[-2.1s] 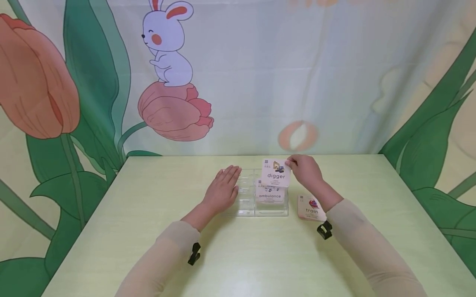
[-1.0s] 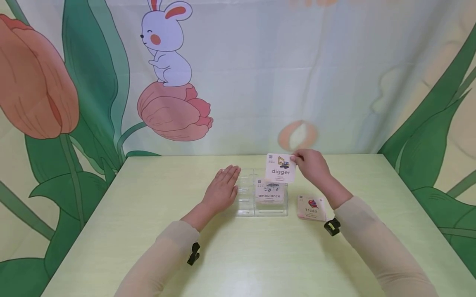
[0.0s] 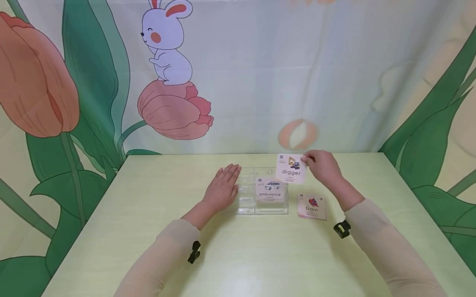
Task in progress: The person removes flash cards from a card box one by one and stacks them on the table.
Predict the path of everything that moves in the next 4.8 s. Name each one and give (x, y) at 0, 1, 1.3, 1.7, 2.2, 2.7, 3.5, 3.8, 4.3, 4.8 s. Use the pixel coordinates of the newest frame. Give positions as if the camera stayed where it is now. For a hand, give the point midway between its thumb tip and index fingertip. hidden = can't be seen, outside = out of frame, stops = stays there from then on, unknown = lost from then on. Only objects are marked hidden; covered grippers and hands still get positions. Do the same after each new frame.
digger flash card: (291, 168) (307, 177) (310, 182) (314, 190) (314, 198) (314, 201) (314, 205) stops
right hand: (291, 158) (304, 164) (307, 168) (309, 176) (309, 184) (307, 187) (306, 190) stops

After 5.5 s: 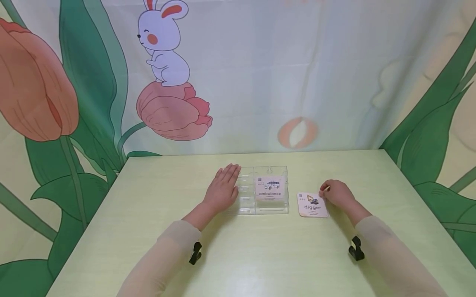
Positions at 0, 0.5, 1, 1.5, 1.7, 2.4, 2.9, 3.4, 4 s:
right hand: (307, 187) (307, 166) (289, 167) (276, 172) (273, 174) (271, 177) (271, 176) stops

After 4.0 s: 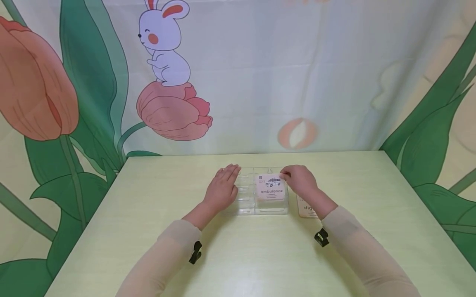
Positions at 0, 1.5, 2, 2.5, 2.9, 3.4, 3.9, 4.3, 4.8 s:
ambulance flash card: (271, 187) (273, 175) (277, 169) (286, 167) (297, 169) (310, 177) (314, 192) (314, 198) (313, 202)
right hand: (271, 173) (274, 162) (278, 158) (287, 156) (295, 156) (307, 163) (310, 176) (309, 182) (307, 185)

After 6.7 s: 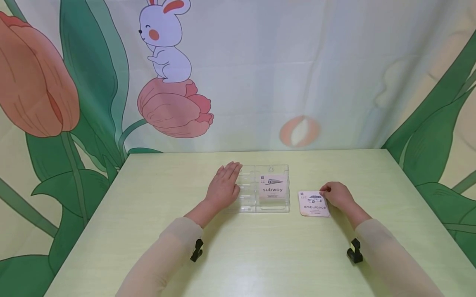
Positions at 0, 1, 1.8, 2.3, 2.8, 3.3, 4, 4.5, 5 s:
right hand: (307, 188) (310, 184) (311, 174) (298, 171) (283, 175) (278, 175) (273, 174) (272, 174) (276, 168)

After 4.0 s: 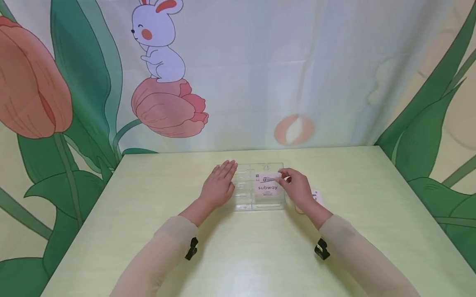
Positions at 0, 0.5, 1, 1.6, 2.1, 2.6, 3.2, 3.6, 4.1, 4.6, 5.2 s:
subway flash card: (267, 185) (266, 184) (270, 177) (270, 170) (274, 165) (284, 167) (295, 168) (300, 169) (305, 174) (309, 183) (310, 194)
right hand: (268, 173) (268, 172) (271, 166) (271, 158) (276, 154) (284, 156) (294, 157) (298, 158) (302, 161) (305, 168) (306, 180)

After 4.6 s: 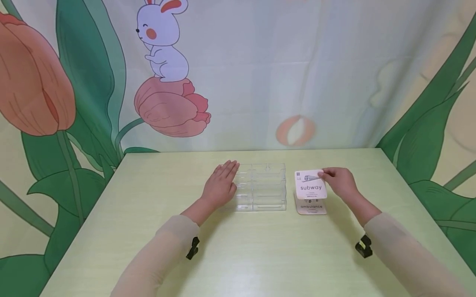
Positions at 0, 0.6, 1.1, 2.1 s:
subway flash card: (311, 184) (312, 196) (311, 199) hidden
right hand: (306, 170) (307, 181) (306, 185) unknown

